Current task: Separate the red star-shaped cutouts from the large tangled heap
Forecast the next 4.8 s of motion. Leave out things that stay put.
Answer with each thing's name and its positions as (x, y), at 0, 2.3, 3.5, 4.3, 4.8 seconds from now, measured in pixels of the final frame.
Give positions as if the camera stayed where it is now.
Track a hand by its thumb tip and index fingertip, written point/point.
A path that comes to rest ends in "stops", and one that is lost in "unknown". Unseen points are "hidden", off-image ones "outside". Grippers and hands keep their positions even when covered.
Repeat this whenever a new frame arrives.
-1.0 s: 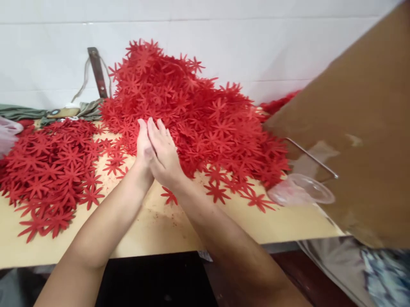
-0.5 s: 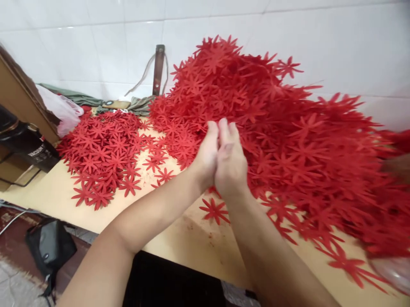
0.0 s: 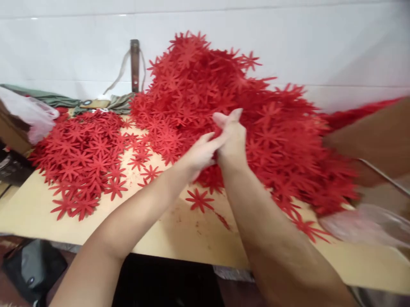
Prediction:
small stack of red star-shaped cutouts: hidden hidden (223, 150) (212, 153) (216, 150)
right hand: (238, 107)/(210, 113) (385, 190)/outside (220, 143)/(218, 160) (216, 146)/(221, 157) (218, 153)/(207, 154)

